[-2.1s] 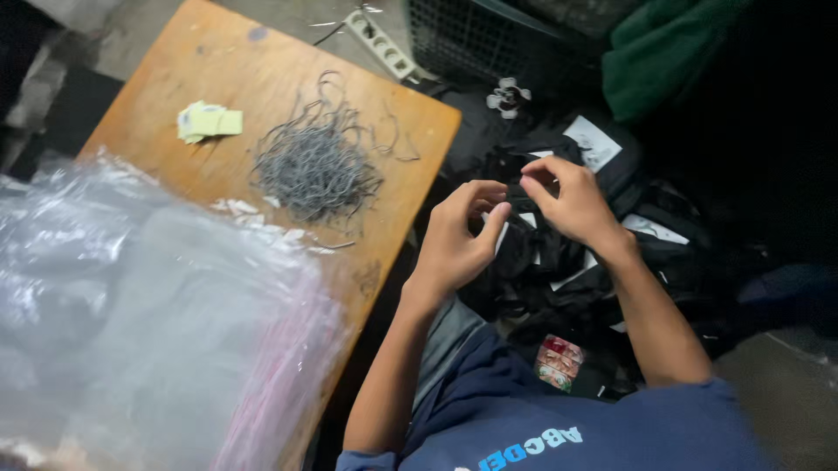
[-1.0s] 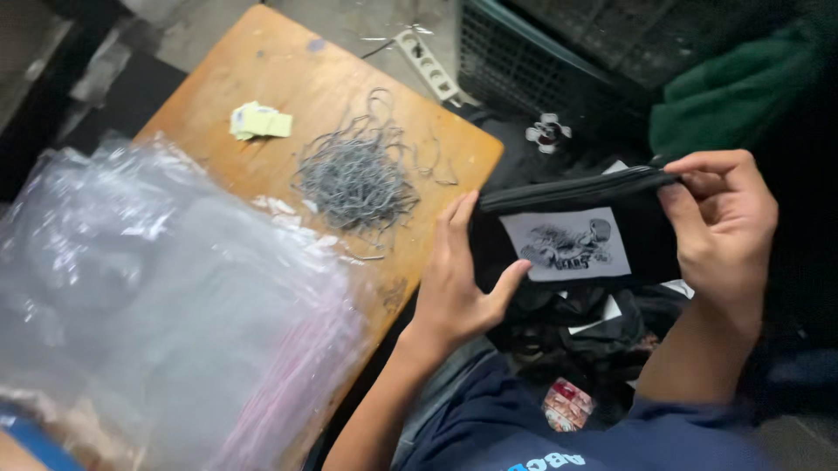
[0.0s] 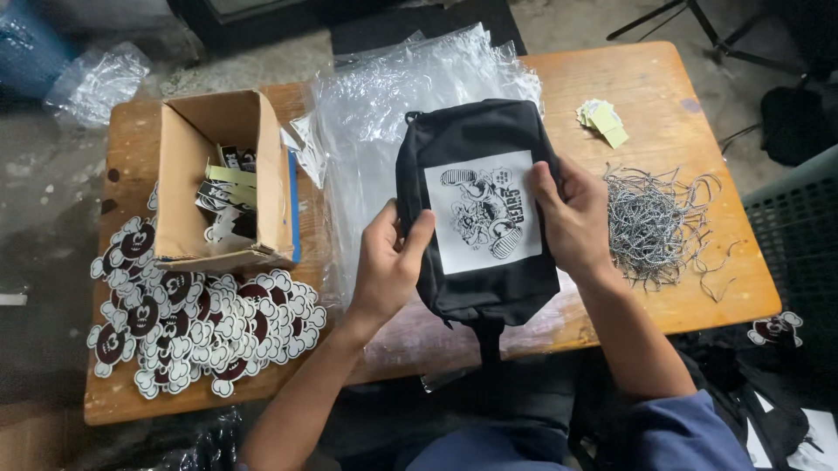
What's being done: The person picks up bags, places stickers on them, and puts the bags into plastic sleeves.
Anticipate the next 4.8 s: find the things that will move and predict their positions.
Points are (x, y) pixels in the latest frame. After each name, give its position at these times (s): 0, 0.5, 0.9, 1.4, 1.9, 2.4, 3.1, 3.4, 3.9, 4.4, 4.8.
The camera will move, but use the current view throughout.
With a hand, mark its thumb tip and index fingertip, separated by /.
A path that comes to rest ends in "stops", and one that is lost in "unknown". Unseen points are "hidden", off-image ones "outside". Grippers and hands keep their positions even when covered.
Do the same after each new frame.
black pouch with white printed patch: (479, 213) (466, 184) (467, 205) stops
thin grey string: hidden hidden hidden hidden (640, 116) hidden hidden hidden hidden (483, 196) (473, 214)
brown and white crossbones tag: hidden hidden hidden hidden hidden hidden (234, 334) (330, 333) (467, 215) (450, 211) (455, 219)
left hand: (426, 214)/(426, 232) (406, 193)/(404, 186) (448, 258)/(436, 224) (466, 321)/(476, 312) (432, 327)/(444, 323) (403, 432)/(410, 424) (319, 446)/(330, 440) (290, 386)/(313, 358) (452, 212)/(438, 209) (457, 207)/(447, 218) (464, 218)/(455, 231)
right hand: (542, 157)/(531, 176) (514, 193)/(518, 195) (569, 190)/(574, 188) (611, 165)/(615, 167) (704, 52)/(715, 62) (292, 327)/(287, 307) (290, 321)/(245, 327) (358, 307)/(359, 310) (542, 164)/(516, 145) (495, 193)/(494, 191) (487, 210)/(486, 209)

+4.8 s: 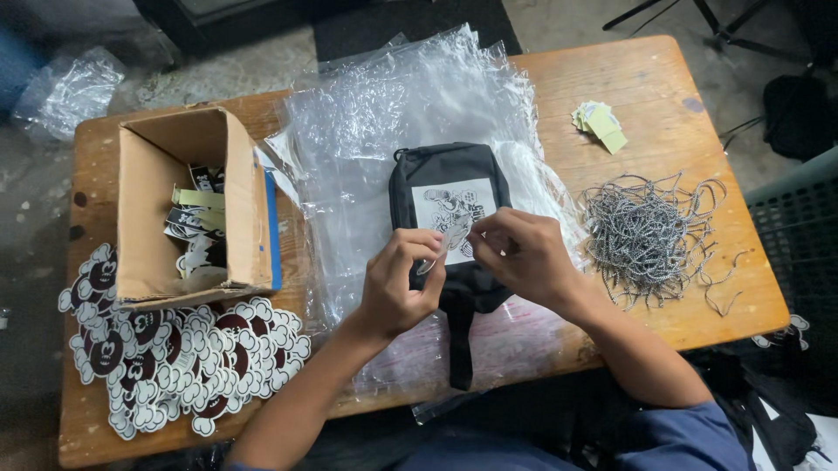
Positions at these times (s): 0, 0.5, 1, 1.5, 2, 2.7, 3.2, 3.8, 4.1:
thin grey string: (457, 239) (448, 249) (486, 226) (481, 261) (480, 278) (467, 282) (465, 275) (459, 259) (459, 259)
brown and white crossbones tag: (436, 249) (448, 247) (437, 251) (495, 227) (488, 247) (466, 254) (473, 258) stops
left hand: (446, 247)/(436, 262) (442, 249)/(435, 261) (444, 254)/(438, 255) (451, 309)/(477, 285) (459, 305)/(474, 290) (448, 294)/(451, 299) (460, 270)/(448, 290) (456, 263)/(457, 258) (457, 264)/(457, 259)
right hand: (471, 235)/(471, 234) (476, 240)/(462, 235) (517, 195)/(508, 191) (497, 262)/(493, 267) (509, 284)/(499, 273) (481, 296)/(488, 276) (488, 272)/(473, 267) (463, 254)/(460, 244) (460, 257)/(458, 246)

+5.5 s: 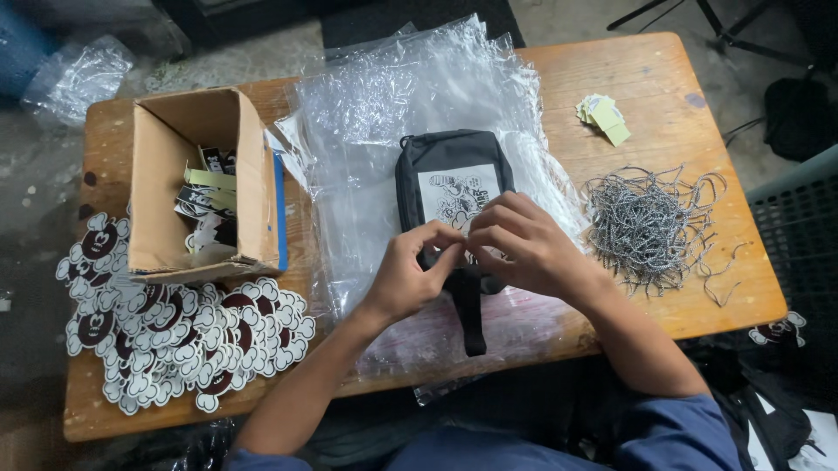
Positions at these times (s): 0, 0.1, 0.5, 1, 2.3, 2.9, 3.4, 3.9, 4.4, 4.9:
thin grey string: (466, 249) (467, 248) (464, 255) (467, 252) (463, 256) (466, 252) (470, 258) (470, 270) (469, 264) (467, 262)
brown and white crossbones tag: (482, 241) (482, 240) (479, 237) (480, 238) (480, 239) (476, 235) (475, 237) (478, 235) (465, 228) (459, 222)
left hand: (464, 247)/(478, 239) (462, 245)/(475, 245) (452, 245)/(456, 252) (465, 246)/(473, 244) (454, 246)/(462, 254) (457, 239)/(465, 244) (459, 252)/(461, 254) (445, 243)/(453, 241) (448, 246)/(450, 233) (430, 235)/(415, 202)
right hand: (466, 246)/(464, 245) (468, 246)/(469, 243) (478, 255)/(491, 253) (472, 247)/(475, 253) (464, 250)/(466, 249) (474, 244)/(473, 234) (482, 243)/(485, 246) (493, 271)/(477, 228) (485, 239)/(482, 218) (480, 240)/(477, 212)

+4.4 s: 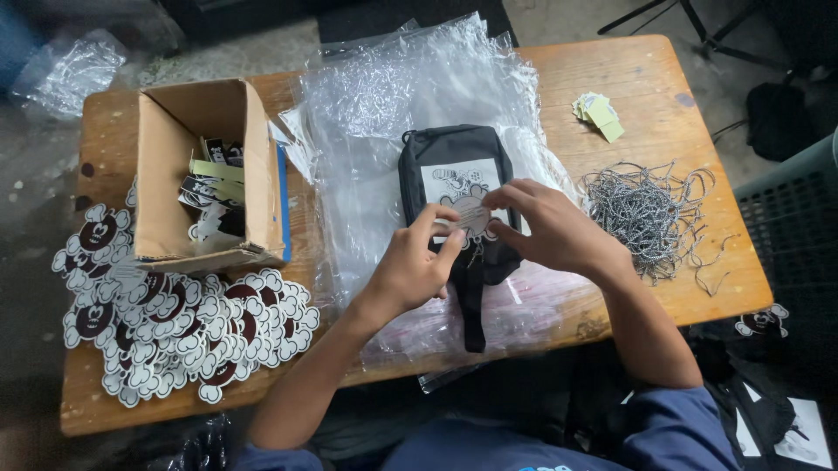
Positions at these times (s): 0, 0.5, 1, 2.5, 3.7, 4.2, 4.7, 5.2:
black pouch with white printed patch: (460, 204) (460, 204) (461, 208) (554, 331) (462, 165) (461, 143) (478, 154) (485, 164)
thin grey string: (474, 253) (472, 250) (478, 261) (612, 369) (479, 203) (464, 183) hidden hidden
brown and white crossbones tag: (470, 217) (464, 211) (465, 216) (559, 339) (451, 164) (455, 145) (469, 149) (480, 163)
clear plastic sleeve: (432, 195) (432, 195) (432, 195) (441, 201) (446, 216) (438, 201) (446, 205) (458, 202)
left hand: (456, 233)/(456, 221) (437, 223)/(422, 192) (459, 197)/(430, 192) (455, 240)/(452, 248) (480, 243)/(472, 245) (451, 314)/(458, 264) (384, 298)/(382, 293) (406, 326)/(396, 325)
right hand: (490, 228)/(487, 207) (485, 229)/(482, 202) (528, 208)/(528, 197) (628, 359)/(628, 343) (485, 196)/(489, 188) (477, 193)/(487, 190) (485, 244)/(512, 237) (509, 268)/(534, 242)

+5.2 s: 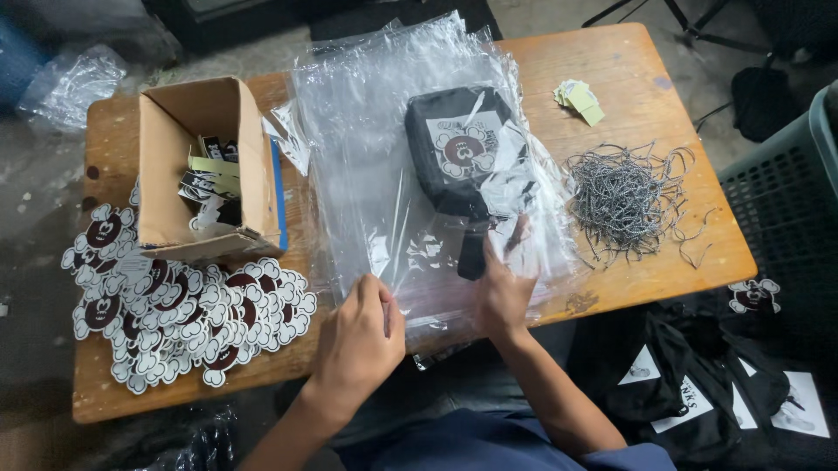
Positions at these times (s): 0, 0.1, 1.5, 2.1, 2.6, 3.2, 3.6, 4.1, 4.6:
black pouch with white printed patch: (467, 150) (470, 150) (456, 184) (463, 189) stops
brown and white crossbones tag: (462, 150) (463, 149) (458, 192) stops
clear plastic sleeve: (439, 183) (439, 185) (442, 208) (447, 209) (447, 209) (444, 210) (443, 209) (446, 207) (440, 203)
small white logo sticker: hidden hidden hidden hidden (591, 97) (580, 256) (521, 332) (472, 311) hidden
left hand: (395, 305)/(385, 304) (404, 310)/(389, 303) (443, 233)/(437, 204) (449, 219)/(446, 185) (466, 258)/(464, 231) (439, 318)/(439, 281) (450, 323)/(438, 289) (465, 280)/(457, 276) (480, 296)/(474, 291)
right hand: (495, 249)/(519, 224) (489, 249)/(504, 230) (481, 210)/(481, 184) (571, 110)/(582, 96) (602, 91)/(598, 93) (587, 262)/(590, 248) (548, 360)/(535, 334) (485, 371)/(480, 313) (428, 197)/(474, 159)

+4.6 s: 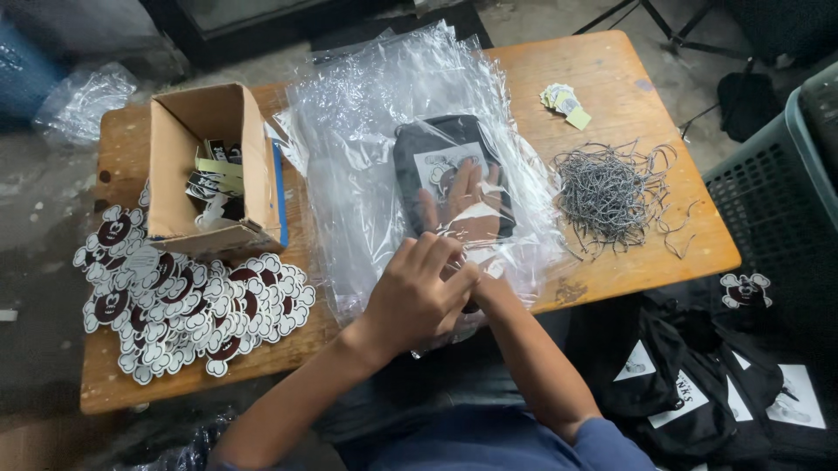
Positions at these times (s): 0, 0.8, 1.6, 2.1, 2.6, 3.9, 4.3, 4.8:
black pouch with white printed patch: (453, 181) (453, 181) (453, 181) (453, 181) (453, 181) (404, 242) (229, 461) outside
clear plastic sleeve: (435, 196) (440, 208) (440, 195) (432, 173) (430, 169) (408, 223) (226, 442) outside
left hand: (472, 277)/(465, 273) (353, 319)/(385, 301) (376, 298)/(370, 303) (348, 237)/(356, 245) (375, 246)/(370, 218) (314, 260)/(303, 227) outside outside
right hand: (424, 193)/(466, 157) (559, 300)/(559, 290) (556, 276)/(545, 270) (539, 197)/(531, 210) (516, 195)/(521, 211) (504, 225)/(484, 191) (290, 425)/(287, 395) (225, 465)/(228, 450)

